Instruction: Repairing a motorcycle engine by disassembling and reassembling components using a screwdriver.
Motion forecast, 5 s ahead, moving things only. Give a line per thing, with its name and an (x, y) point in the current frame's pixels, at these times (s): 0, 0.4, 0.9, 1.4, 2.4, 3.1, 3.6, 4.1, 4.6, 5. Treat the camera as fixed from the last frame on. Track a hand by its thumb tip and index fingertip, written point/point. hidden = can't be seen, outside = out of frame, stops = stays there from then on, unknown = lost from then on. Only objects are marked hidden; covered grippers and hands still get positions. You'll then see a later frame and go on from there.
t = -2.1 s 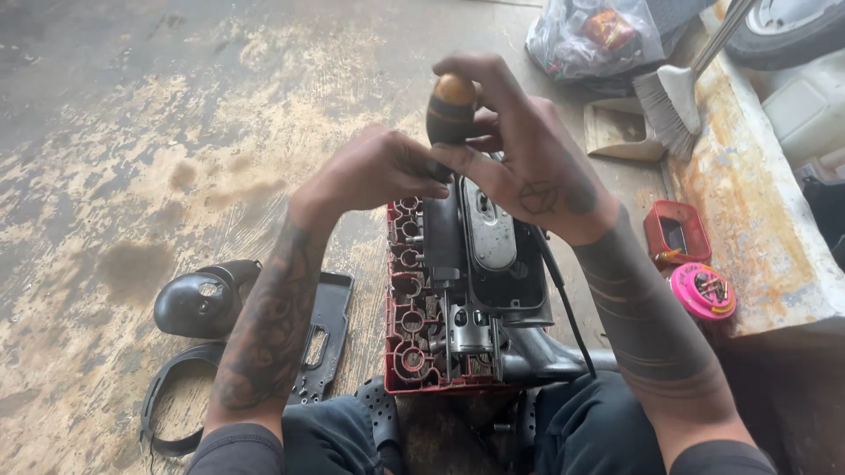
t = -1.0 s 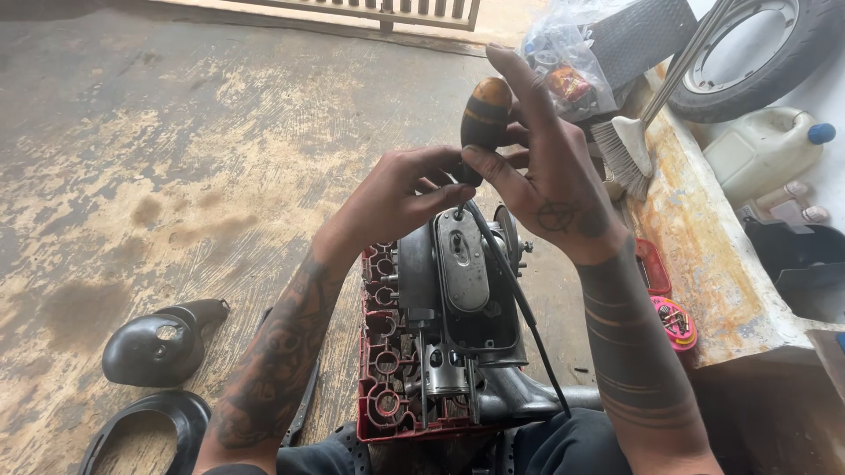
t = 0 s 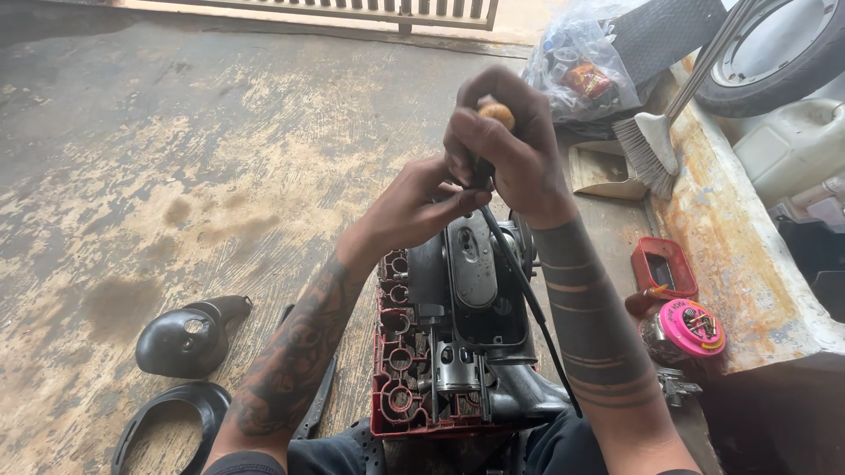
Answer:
black and orange screwdriver: (488, 142) (472, 128) (473, 130) (475, 128) (482, 117) (470, 113) (471, 118) (472, 115) (476, 127) (467, 131)
left hand: (488, 195)/(484, 187) (483, 186)/(486, 179) (482, 189)/(480, 182) (479, 186)/(478, 179) (476, 186)/(484, 180) (479, 190)/(474, 186) (475, 182)/(487, 167) (487, 181)/(485, 173) (481, 177)/(488, 164) (488, 178)/(490, 158)
right hand: (456, 116)/(464, 122) (461, 87)/(471, 84) (467, 99)/(473, 88) (469, 94)/(478, 87) (470, 90)/(474, 89) (445, 118)/(480, 87) (437, 127)/(472, 87) (436, 125)/(465, 58) (485, 111)/(474, 62) (473, 116)/(472, 47)

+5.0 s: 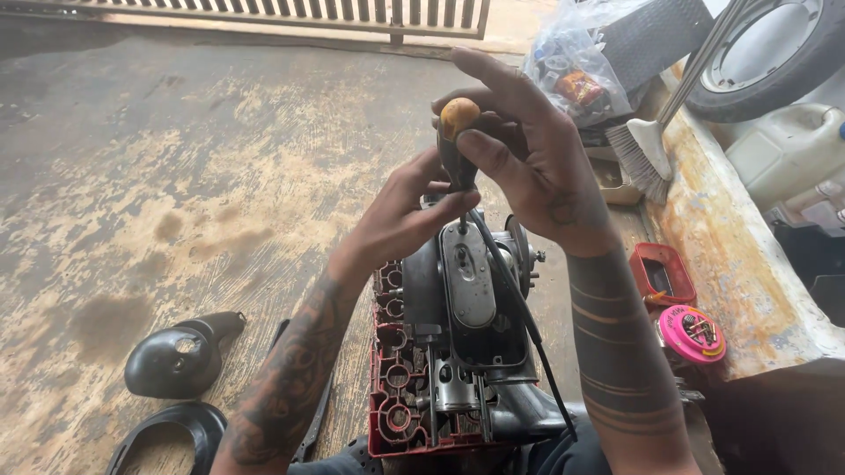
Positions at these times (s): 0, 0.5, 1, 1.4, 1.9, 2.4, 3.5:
black and orange screwdriver: (458, 148) (463, 136) (468, 143) (475, 143) (459, 146) (462, 142) (535, 126)
left hand: (481, 196)/(482, 174) (479, 193)/(486, 169) (479, 201)/(481, 176) (479, 199)/(479, 183) (489, 202)/(470, 172) (480, 200)/(472, 164) (465, 235)/(470, 227)
right hand: (464, 134)/(460, 63) (463, 115)/(456, 62) (473, 116)/(450, 78) (488, 110)/(460, 83) (462, 136)/(448, 90) (448, 157)/(449, 87) (551, 134)/(564, 44)

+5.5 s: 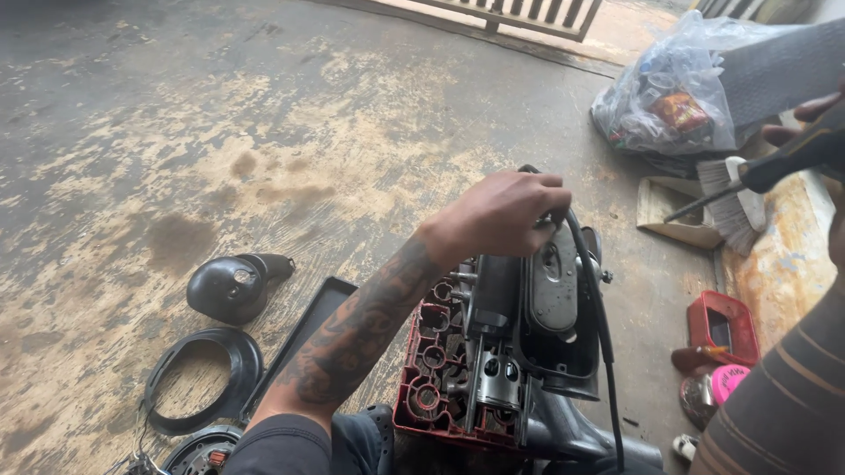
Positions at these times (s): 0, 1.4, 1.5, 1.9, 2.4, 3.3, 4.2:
black and orange screwdriver: (790, 158) (807, 147) (805, 147) (810, 144) (822, 136) (833, 141) (802, 141)
left hand: (552, 225)/(551, 223) (572, 232)/(548, 216) (573, 229)/(551, 215) (577, 216)/(551, 216) (560, 227)/(569, 224) (565, 225)/(529, 230) (556, 234)/(544, 226)
right hand: (826, 154)/(804, 117) outside/(843, 86) outside/(839, 86) outside/(838, 84) outside outside (816, 120)/outside

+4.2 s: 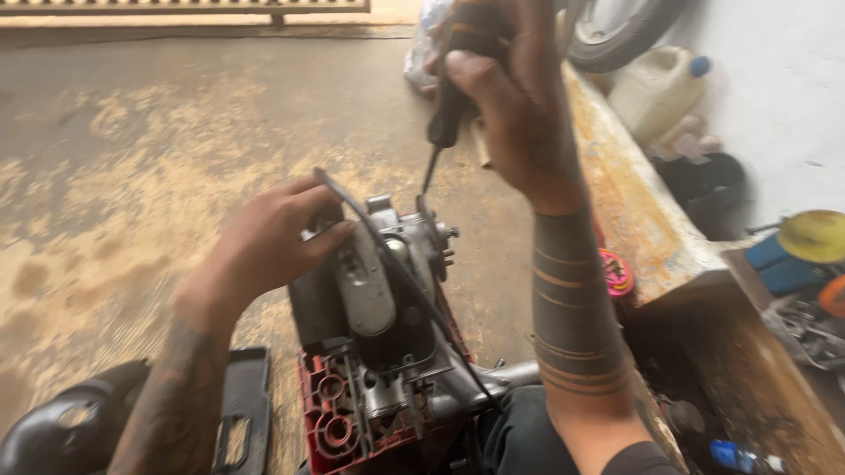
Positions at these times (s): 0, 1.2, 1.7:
left hand: (350, 232)/(338, 228) (383, 348)/(368, 195) (383, 336)/(373, 196)
right hand: (457, 59)/(466, 6) (492, 48)/outside (492, 52)/(501, 2)

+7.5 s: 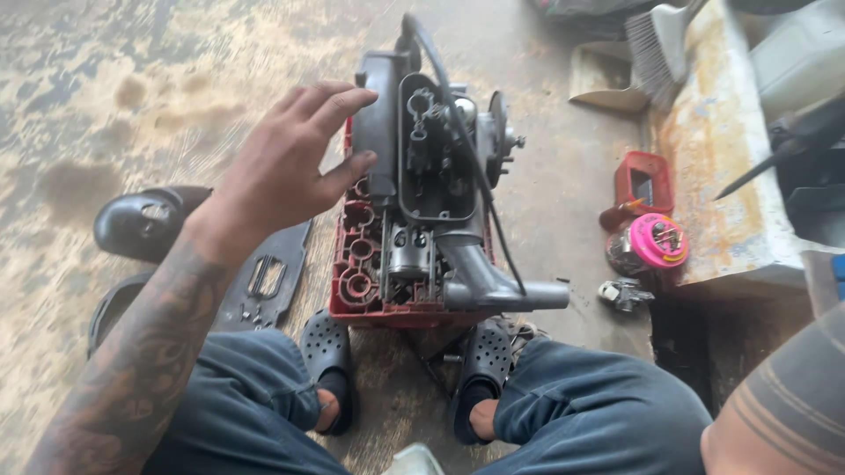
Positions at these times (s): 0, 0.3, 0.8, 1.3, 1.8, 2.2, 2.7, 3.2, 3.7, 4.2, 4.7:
black and orange screwdriver: hidden (818, 86) (715, 10) outside outside outside outside outside outside outside outside
left hand: (375, 159)/(375, 93) (418, 113)/(429, 100) (413, 107)/(427, 92) (399, 88)/(409, 50) (422, 77)/(424, 56) (416, 75)/(415, 60) (417, 77)/(416, 59) (417, 79)/(406, 71) (415, 75)/(420, 69) (417, 70)/(427, 64) (419, 72)/(418, 66)

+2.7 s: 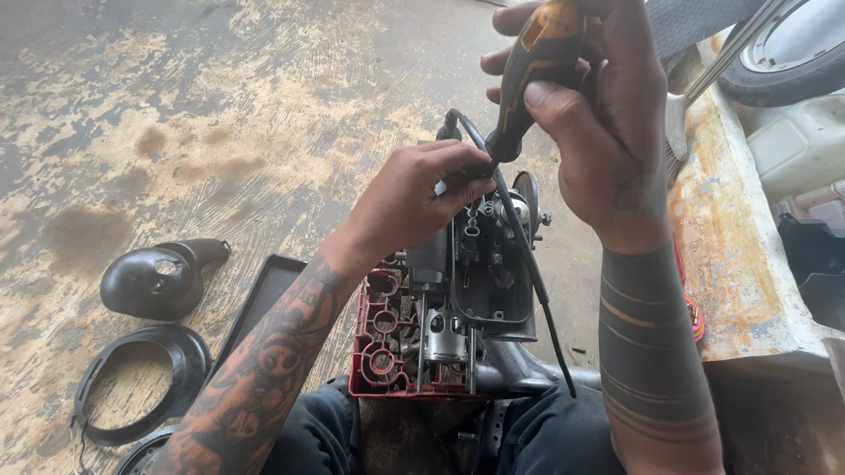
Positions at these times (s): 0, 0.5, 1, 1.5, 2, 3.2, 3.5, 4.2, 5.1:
black and orange screwdriver: (526, 90) (522, 94) (512, 103) (514, 98) (498, 102) (500, 100) (510, 96) (505, 87) (515, 92)
left hand: (495, 189)/(494, 172) (494, 191)/(483, 183) (493, 188)/(497, 181) (499, 186)/(506, 177) (500, 187)/(495, 178) (490, 187)/(497, 174) (505, 185)/(492, 178) (497, 182)/(503, 174) (511, 187)/(475, 183)
right hand: (538, 89)/(536, 12) (490, 82)/(530, 23) (512, 87)/(536, 32) (542, 69)/(539, 15) (520, 80)/(525, 3) (537, 82)/(523, 13) (526, 49)/(527, 14) (530, 60)/outside (489, 75)/(518, 17)

